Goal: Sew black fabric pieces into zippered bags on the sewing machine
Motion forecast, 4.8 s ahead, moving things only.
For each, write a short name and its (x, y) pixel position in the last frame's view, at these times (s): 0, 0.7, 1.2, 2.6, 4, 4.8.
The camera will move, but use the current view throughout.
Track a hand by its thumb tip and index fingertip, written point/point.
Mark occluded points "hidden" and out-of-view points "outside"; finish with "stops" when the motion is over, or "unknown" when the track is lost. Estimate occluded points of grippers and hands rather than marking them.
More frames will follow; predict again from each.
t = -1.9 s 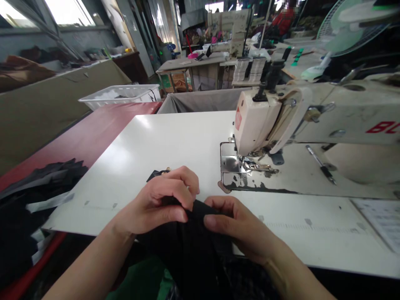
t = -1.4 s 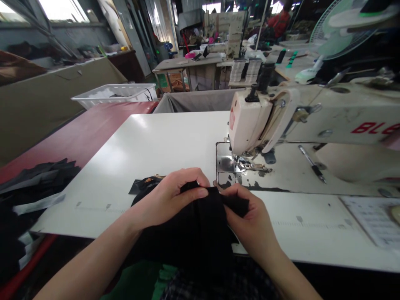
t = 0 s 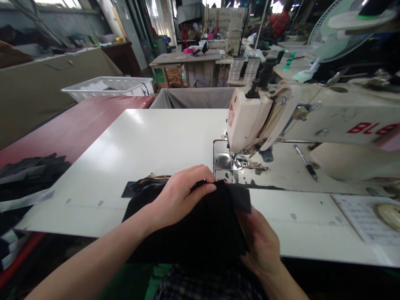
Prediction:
black fabric zippered bag: (186, 227) (177, 223) (181, 224) (188, 208) (194, 191) (195, 178)
left hand: (214, 185)/(212, 191) (217, 193)/(214, 194) (222, 199)/(217, 202) (225, 184)/(224, 182) (228, 170)/(227, 170) (228, 160)/(229, 159)
right hand: (242, 208)/(227, 196) (215, 205)/(214, 194) (221, 208)/(222, 202) (230, 185)/(227, 183) (238, 193)/(231, 177) (237, 181)/(232, 167)

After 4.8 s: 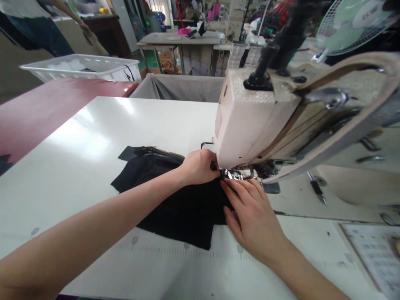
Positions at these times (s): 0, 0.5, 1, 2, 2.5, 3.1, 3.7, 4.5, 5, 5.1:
black fabric zippered bag: (172, 196) (173, 196) (168, 195) (170, 187) (166, 188) (166, 191) (166, 192) (169, 192) (169, 185) (168, 187)
left hand: (217, 172)/(219, 168) (220, 174)/(220, 167) (216, 174)/(214, 169) (216, 225)/(220, 192) (218, 223)/(222, 200) (214, 208)/(222, 206) (216, 221)/(224, 215) (216, 221)/(224, 221) (222, 222)/(218, 219) (223, 222)/(218, 220)
right hand: (226, 205)/(221, 183) (227, 205)/(221, 183) (228, 209)/(221, 187) (217, 213)/(218, 199) (228, 214)/(226, 208) (216, 222)/(215, 206) (217, 228)/(213, 227) (226, 238)/(211, 225) (235, 190)/(237, 192) (237, 191)/(237, 195)

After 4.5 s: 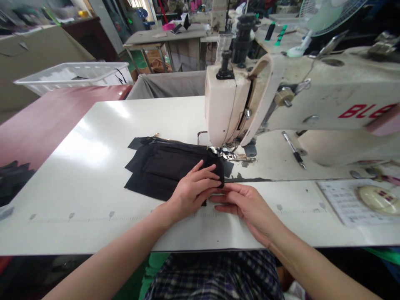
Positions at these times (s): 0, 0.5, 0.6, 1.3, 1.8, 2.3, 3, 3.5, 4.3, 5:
black fabric zippered bag: (174, 170) (174, 168) (173, 170) (172, 170) (172, 170) (172, 170) (172, 166) (173, 162) (174, 161) (173, 147)
left hand: (214, 188)/(220, 187) (220, 190)/(217, 190) (221, 190)/(217, 191) (220, 190)/(222, 189) (221, 189)/(221, 189) (214, 186)/(223, 189) (216, 173)/(222, 177) (213, 181)/(221, 178) (214, 183)/(218, 182) (209, 162)/(218, 157)
right hand: (222, 197)/(211, 191) (229, 167)/(231, 168) (230, 166)/(231, 170) (236, 179)/(229, 163) (229, 183)/(221, 169) (224, 182)/(217, 169) (226, 175)/(217, 162) (229, 193)/(219, 177) (231, 189)/(220, 179) (230, 181)/(222, 166)

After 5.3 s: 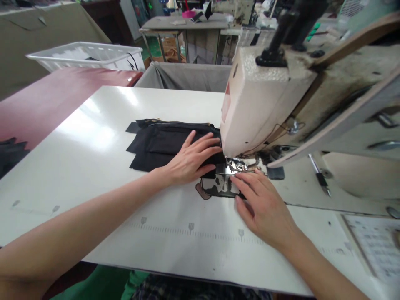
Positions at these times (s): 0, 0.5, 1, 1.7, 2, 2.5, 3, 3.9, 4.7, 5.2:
black fabric zippered bag: (175, 148) (173, 209) (163, 207) (160, 208) (159, 207) (160, 204) (159, 206) (168, 209) (181, 221) (182, 219)
left hand: (212, 164)/(220, 153) (211, 209)/(213, 196) (200, 194)/(198, 202) (199, 207)/(210, 186) (205, 212)/(228, 183) (210, 204)/(229, 183) (208, 221)/(229, 184) (226, 176)/(227, 174) (222, 170)/(220, 173) (221, 164)/(221, 167)
right hand: (238, 198)/(229, 181) (230, 220)/(213, 205) (220, 203)/(213, 185) (217, 186)/(220, 187) (224, 184)/(225, 190) (228, 185)/(227, 187) (230, 179)/(226, 188) (222, 184)/(226, 184) (224, 205)/(224, 173) (226, 200)/(225, 172)

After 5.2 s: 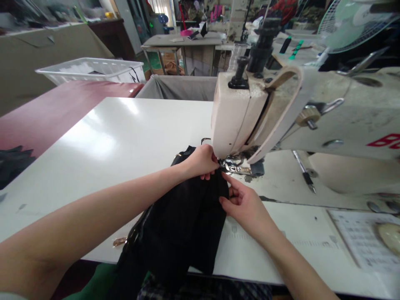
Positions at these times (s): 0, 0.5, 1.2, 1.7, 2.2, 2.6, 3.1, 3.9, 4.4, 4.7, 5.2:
black fabric zippered bag: (180, 217) (179, 220) (178, 223) (179, 224) (180, 222) (179, 222) (183, 217) (187, 179) (189, 159) (191, 148) (180, 184)
left hand: (216, 165)/(216, 169) (204, 238)/(194, 183) (197, 261)/(212, 255) (197, 294)/(209, 287) (200, 286)/(209, 280) (199, 279)/(210, 276) (213, 241)/(224, 212) (197, 211)/(216, 206) (200, 184)/(218, 180) (202, 170)/(218, 167) (209, 205)/(214, 173)
right hand: (220, 197)/(220, 173) (203, 239)/(197, 217) (200, 281)/(200, 247) (203, 280)/(194, 266) (205, 286)/(196, 279) outside/(194, 278) (219, 269)/(203, 262) (227, 210)/(213, 203) (226, 195)/(218, 179) (227, 195)/(218, 180) (243, 199)/(231, 191)

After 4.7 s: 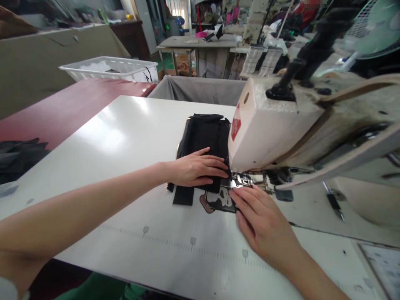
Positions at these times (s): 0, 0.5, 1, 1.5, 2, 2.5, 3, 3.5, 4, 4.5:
black fabric zippered bag: (201, 156) (188, 194) (188, 197) (187, 194) (187, 194) (186, 193) (185, 193) (187, 192) (188, 190) (185, 190)
left hand: (212, 181)/(229, 179) (218, 221)/(225, 185) (224, 211)/(235, 193) (232, 191)/(235, 192) (238, 190)/(239, 192) (235, 190)/(239, 190) (227, 185)/(227, 189) (225, 183)/(227, 183) (226, 179)/(228, 180) (226, 177)/(226, 178)
right hand: (239, 212)/(230, 194) (260, 224)/(245, 210) (236, 214)/(229, 204) (244, 199)/(236, 207) (240, 198)/(237, 197) (238, 197)/(235, 194) (228, 209)/(227, 192) (231, 203)/(229, 182) (231, 200)/(228, 186) (231, 199)/(229, 187)

